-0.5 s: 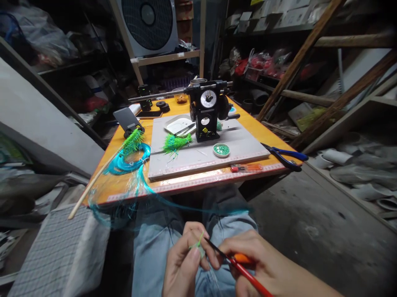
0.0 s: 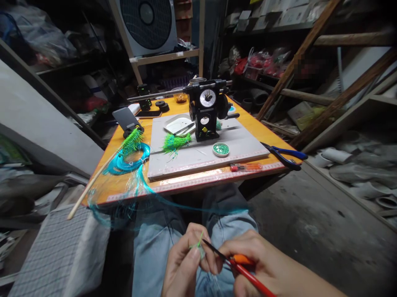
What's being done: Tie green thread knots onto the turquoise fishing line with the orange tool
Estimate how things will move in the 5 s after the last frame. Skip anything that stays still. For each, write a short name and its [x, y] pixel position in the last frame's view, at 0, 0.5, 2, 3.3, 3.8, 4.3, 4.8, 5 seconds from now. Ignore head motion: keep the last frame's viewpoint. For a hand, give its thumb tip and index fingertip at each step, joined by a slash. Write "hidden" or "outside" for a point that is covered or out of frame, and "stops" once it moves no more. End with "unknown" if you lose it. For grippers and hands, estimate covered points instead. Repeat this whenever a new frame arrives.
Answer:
red-handled scissors: [237, 266] [240, 260] [240, 141] stops
orange-red lighter: [246, 167] [246, 167] [230, 235] [224, 229] [246, 166] stops
orange needle tool: [242, 260] [243, 253] hidden hidden [251, 180] [242, 257] [243, 248] [242, 248]
short green thread piece: [200, 240] [203, 236] [210, 232] [205, 229] [206, 242] [207, 258] [213, 256] [209, 254]
left hand: [198, 248]/[208, 274] [200, 242]/[211, 266] [203, 242]/[219, 263] [202, 238]/[211, 255] unknown
right hand: [222, 293]/[219, 284] [217, 275]/[228, 281] [218, 206]/[219, 245] [220, 202]/[210, 227] [249, 174]/[233, 163] [231, 251]/[220, 255] [219, 256]/[217, 263] [214, 258]/[215, 265]

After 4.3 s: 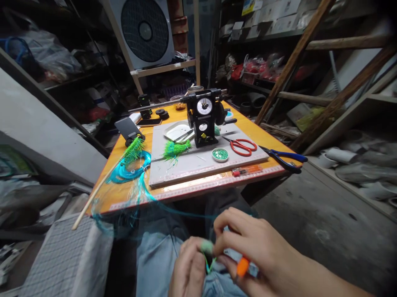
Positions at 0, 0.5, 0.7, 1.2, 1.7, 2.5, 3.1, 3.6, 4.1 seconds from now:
orange needle tool: [243, 266] [243, 255] [243, 256] [237, 254] [231, 255] [110, 267] [105, 217] [207, 209] [228, 237]
left hand: [203, 252]/[220, 257] [208, 265]/[212, 267] [210, 265]/[212, 266] [198, 265]/[198, 248] [193, 264]/[198, 271] [88, 277]/[79, 288] outside/[36, 294] [192, 244]/[192, 241] [184, 223]/[185, 231]
right hand: [232, 259]/[221, 264] [220, 265]/[218, 272] [216, 267]/[217, 274] [209, 264]/[212, 274] [206, 263]/[207, 269] [96, 282]/[82, 287] [88, 220]/[82, 223] [186, 202]/[185, 201] [207, 229]/[201, 231]

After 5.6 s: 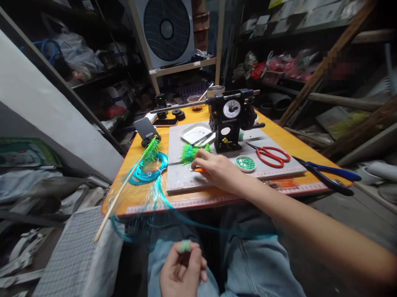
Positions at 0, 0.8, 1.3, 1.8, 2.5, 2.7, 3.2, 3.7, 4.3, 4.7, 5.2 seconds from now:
orange needle tool: [200, 170] [271, 263] [308, 283] [299, 272] [283, 267] [283, 267] [283, 267] [283, 268] [283, 269] [283, 269] [286, 272]
green thread with turquoise knots: hidden [238, 254] [280, 255] [276, 263] [265, 257] [265, 258] [266, 257] [266, 259] [266, 260] [267, 259] [269, 262]
right hand: [199, 170]/[195, 172] [239, 266]/[234, 273] [257, 279]/[256, 284] [260, 269]/[258, 269] [251, 263]/[252, 270] [251, 263]/[251, 270] [251, 264]/[251, 270] [250, 266]/[251, 271] [249, 265]/[251, 272] [251, 268]/[252, 272] [249, 268]/[250, 269]

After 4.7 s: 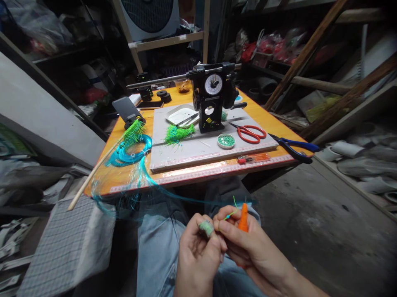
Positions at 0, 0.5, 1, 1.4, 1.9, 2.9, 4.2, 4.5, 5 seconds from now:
orange needle tool: [244, 219] [245, 220] [244, 220] [244, 221] [244, 220] [244, 220] [246, 228] [245, 231] [242, 235]
green thread with turquoise knots: [232, 213] [233, 215] [232, 215] [232, 216] [232, 215] [232, 215] [230, 213] [228, 217] [226, 220]
left hand: [218, 231]/[214, 243] [218, 229]/[216, 240] [217, 229]/[215, 241] [219, 231]/[214, 244] [218, 231]/[214, 244] [217, 231]/[214, 243] [204, 236]/[206, 242] [203, 236]/[204, 232] [205, 238]/[206, 244]
right hand: [218, 221]/[220, 225] [216, 221]/[219, 223] [216, 222]/[218, 225] [215, 222]/[218, 224] [215, 222]/[217, 225] [216, 222]/[218, 225] [214, 227]/[214, 230] [213, 227]/[214, 232] [213, 228]/[215, 235]

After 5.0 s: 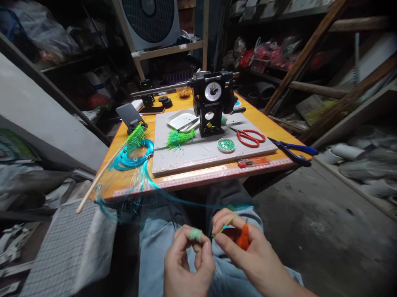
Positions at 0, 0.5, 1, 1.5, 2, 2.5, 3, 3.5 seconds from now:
orange needle tool: [244, 238] [245, 238] [246, 238] [250, 232] [246, 234] [243, 234] [248, 229] [247, 231]
green thread with turquoise knots: [228, 223] [230, 221] [232, 223] [234, 220] [233, 224] [228, 224] [220, 231] [228, 222]
left hand: [208, 241]/[208, 247] [210, 242]/[210, 248] [212, 234]/[212, 247] [211, 236]/[215, 250] [214, 233]/[214, 243] [215, 240]/[215, 256] [213, 239]/[216, 242] [212, 237]/[208, 251]
right hand: [215, 231]/[217, 238] [216, 231]/[217, 240] [215, 234]/[215, 239] [223, 223]/[216, 235] [215, 232]/[215, 238] [216, 236]/[212, 241] [219, 229]/[216, 235] [216, 232]/[214, 233]

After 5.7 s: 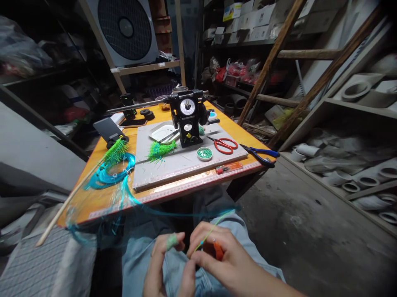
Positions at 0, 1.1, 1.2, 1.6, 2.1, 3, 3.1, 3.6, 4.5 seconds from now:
orange needle tool: [218, 250] [221, 228] [218, 235] [218, 173] [208, 145] [226, 216] [226, 217] [226, 220] [226, 225]
green thread with turquoise knots: [204, 240] [206, 225] [197, 249] [187, 228] [188, 224] hidden hidden hidden hidden
small green bead: hidden hidden hidden hidden hidden [208, 240] [207, 242] [205, 245] [197, 244]
left hand: [191, 252]/[184, 239] [192, 255]/[193, 248] [192, 248]/[186, 227] [188, 225]/[186, 223] [189, 227]/[185, 231] [210, 253]/[199, 267] [212, 254]/[200, 266] [212, 253]/[198, 266] [197, 242]/[196, 251]
right hand: [191, 254]/[189, 264] [199, 228]/[198, 241] [193, 240]/[196, 252] [203, 177]/[200, 180] [203, 148]/[202, 152] [204, 250]/[203, 226] [205, 250]/[203, 226] [201, 255]/[203, 231] [198, 259]/[192, 235]

